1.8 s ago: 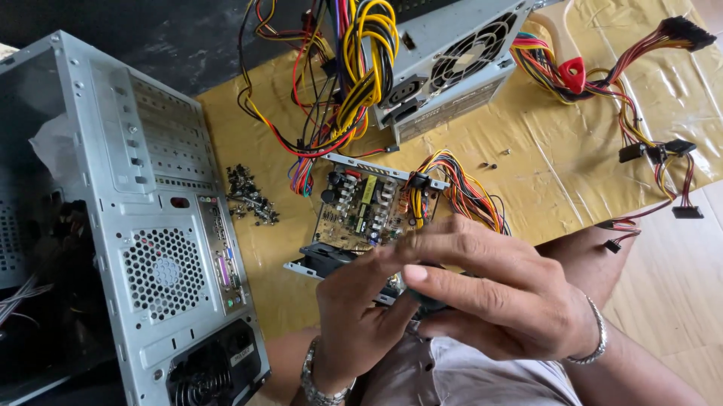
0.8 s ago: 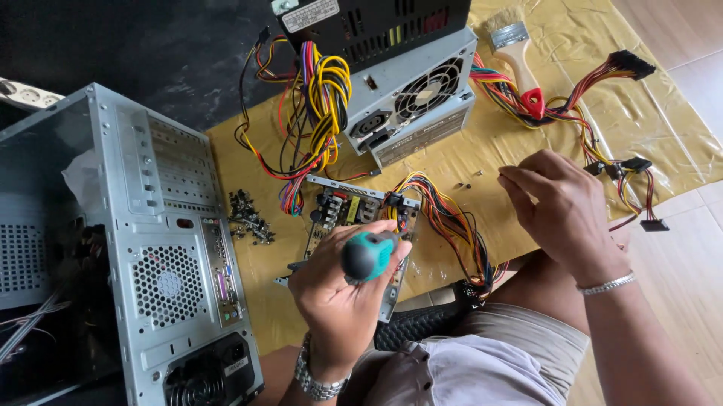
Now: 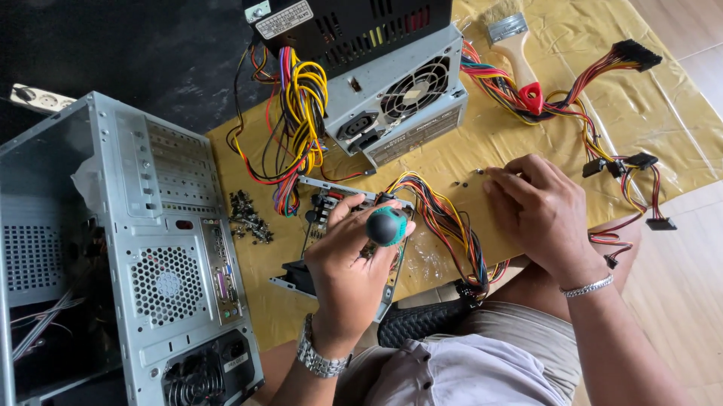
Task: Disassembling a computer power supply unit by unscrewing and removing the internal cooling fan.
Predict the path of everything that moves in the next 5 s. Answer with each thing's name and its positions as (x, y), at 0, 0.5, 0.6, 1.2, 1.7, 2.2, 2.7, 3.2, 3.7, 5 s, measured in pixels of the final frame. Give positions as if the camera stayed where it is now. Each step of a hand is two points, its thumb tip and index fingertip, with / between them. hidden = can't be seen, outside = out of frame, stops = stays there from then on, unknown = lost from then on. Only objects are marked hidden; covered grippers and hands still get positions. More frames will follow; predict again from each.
green and black handled screwdriver: (385, 228) (406, 206) (403, 208) (392, 206) (393, 214) (392, 207) (392, 219) (394, 222) (347, 236) (201, 305)
open power supply unit with circuit board and fan: (330, 231) (330, 231) (330, 231) (330, 231) (330, 231) (330, 231) (330, 231) (330, 231) (330, 231) (319, 264)
small silver screw: hidden hidden hidden hidden hidden hidden hidden hidden (430, 239) (460, 171)
left hand: (408, 225)/(401, 219) (408, 221)/(415, 209) (385, 223)/(407, 211) (401, 219)/(414, 201) (408, 221)/(404, 201) (408, 225)/(410, 197) (413, 234)/(398, 203) (401, 232)/(399, 207) (374, 248)/(367, 233) (225, 302)/(209, 286)
right hand: (490, 179)/(488, 174) (428, 262)/(442, 169) (385, 229)/(390, 184) (400, 228)/(368, 179) (384, 239)/(370, 187) (406, 227)/(377, 184) (387, 254)/(368, 197) (407, 242)/(367, 207) (430, 265)/(420, 221) (385, 325)/(379, 313)

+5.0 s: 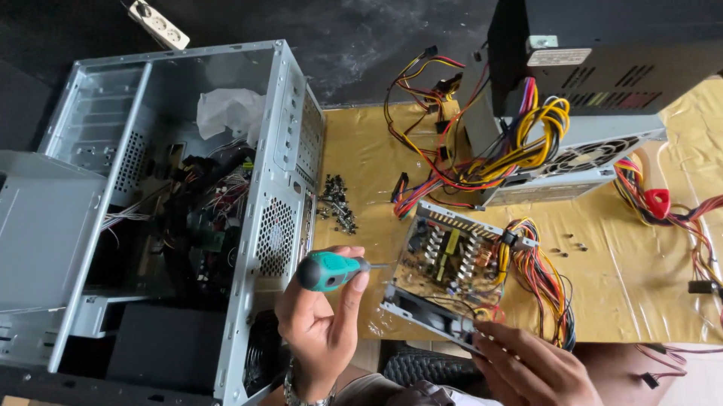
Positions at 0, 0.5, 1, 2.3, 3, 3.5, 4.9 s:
green and black handled screwdriver: (337, 270) (371, 297) (391, 297) (398, 306) (394, 308) (401, 308) (381, 287)
open power supply unit with circuit board and fan: (454, 274) (473, 297) (476, 297) (442, 278) stops
left hand: (363, 276)/(349, 255) (364, 301)/(387, 278) (380, 299)/(398, 276) (409, 327)/(411, 291) (418, 326)/(408, 288) (401, 324)/(415, 283) (385, 311)/(388, 293)
right hand: (477, 357)/(477, 343) (532, 385)/(519, 354) (527, 374)/(520, 349) (414, 339)/(416, 292) (402, 325)/(399, 282) (412, 326)/(411, 298) (439, 299)/(435, 286)

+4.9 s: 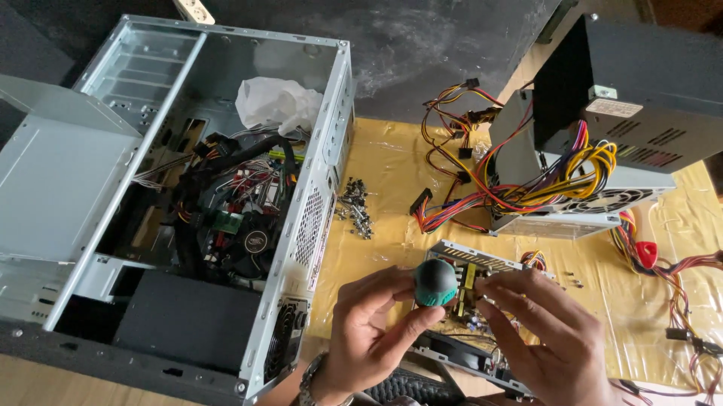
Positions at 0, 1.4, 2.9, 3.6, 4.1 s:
green and black handled screwdriver: (435, 285) (376, 251) (395, 296) (410, 263) (445, 268)
open power supply unit with circuit board and fan: (472, 304) (466, 312) (482, 333) (487, 332) (489, 331)
left hand: (441, 308)/(440, 292) (378, 281)/(388, 273) (405, 305)/(400, 282) (424, 281)/(426, 257) (441, 288)/(439, 264)
right hand: (483, 306)/(481, 293) (406, 308)/(396, 299) outside/(541, 386) outside/(538, 381) outside/(541, 379)

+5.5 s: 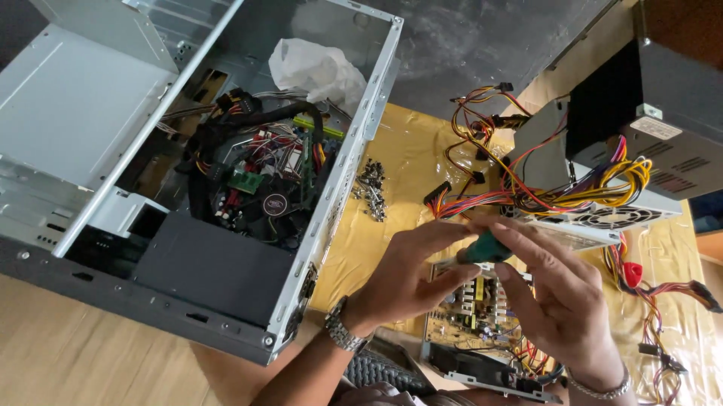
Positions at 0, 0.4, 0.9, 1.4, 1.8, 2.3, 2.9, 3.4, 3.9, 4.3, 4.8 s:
green and black handled screwdriver: (480, 250) (481, 254) (481, 255) (480, 257) (478, 259) (481, 261) (522, 271) (618, 354) (654, 353) (608, 326) (604, 319)
small silver screw: hidden hidden hidden hidden hidden hidden hidden (487, 322) (515, 300) (532, 287) (550, 274)
left hand: (477, 268)/(485, 244) (494, 283)/(491, 246) (495, 274)/(489, 256) (505, 281)/(486, 257) (494, 281)/(479, 270) (499, 281)/(489, 266) (439, 270)/(440, 258) (505, 326)/(504, 313) (602, 306)/(601, 320) (575, 280)/(563, 297) (636, 305)/(637, 290)
right hand: (495, 271)/(495, 230) (497, 271)/(505, 235) (506, 274)/(508, 243) (494, 280)/(509, 241) (497, 279)/(502, 243) (510, 280)/(500, 238) (524, 279)/(566, 241) (709, 382)/outside (708, 386)/outside (637, 357)/(670, 362) (637, 355)/(655, 355)

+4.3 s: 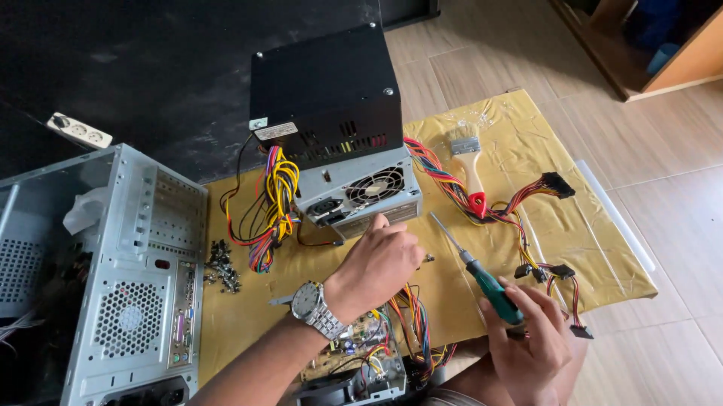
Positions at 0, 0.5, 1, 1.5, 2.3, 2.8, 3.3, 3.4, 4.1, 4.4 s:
green and black handled screwdriver: (477, 271) (468, 267) (458, 266) (458, 266) (459, 274) (482, 261) outside outside outside outside
open power supply unit with circuit board and fan: (356, 352) (356, 352) (356, 352) (338, 342) (328, 346) (310, 335) (335, 321) (336, 325) (340, 323) (323, 331)
small silver screw: (376, 277) (409, 248) stops
left hand: (409, 251)/(402, 274) (353, 287)/(352, 271) outside/(239, 346) outside/(266, 400) outside/(260, 390) (277, 387)/(248, 365) (327, 376)/(288, 361) (339, 378)/(302, 369) (372, 384)/(378, 361) (350, 385)/(356, 354)
right hand: (486, 298)/(509, 288) (478, 298)/(491, 289) (392, 334)/(397, 326) (299, 401)/(298, 376) (419, 302)/(426, 282) (476, 292)/(477, 271) outside outside outside outside

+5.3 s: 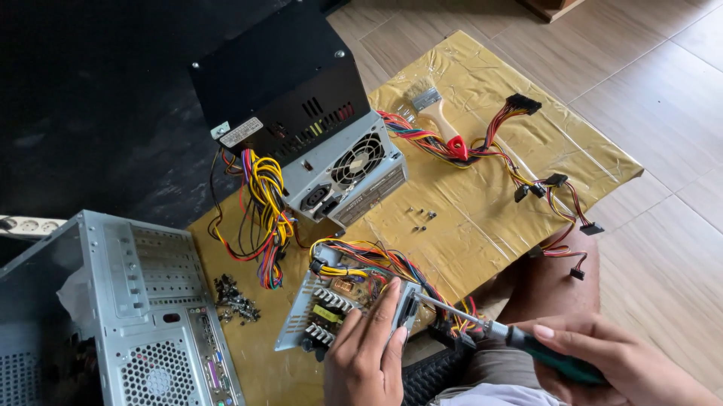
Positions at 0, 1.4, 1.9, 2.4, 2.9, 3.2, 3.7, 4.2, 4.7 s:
green and black handled screwdriver: (511, 336) (499, 299) (504, 302) (502, 299) (499, 303) stops
open power supply unit with circuit board and fan: (342, 307) (337, 300) (338, 299) (336, 300) stops
left hand: (400, 324)/(394, 280) (397, 311)/(393, 270) stops
right hand: (537, 334)/(496, 340) (515, 310)/(502, 293) (519, 313)/(509, 303) (528, 308)/(510, 291) (521, 316)/(503, 300) (522, 310)/(512, 296) (518, 322)/(508, 295) (529, 318)/(513, 293) (521, 313)/(507, 301)

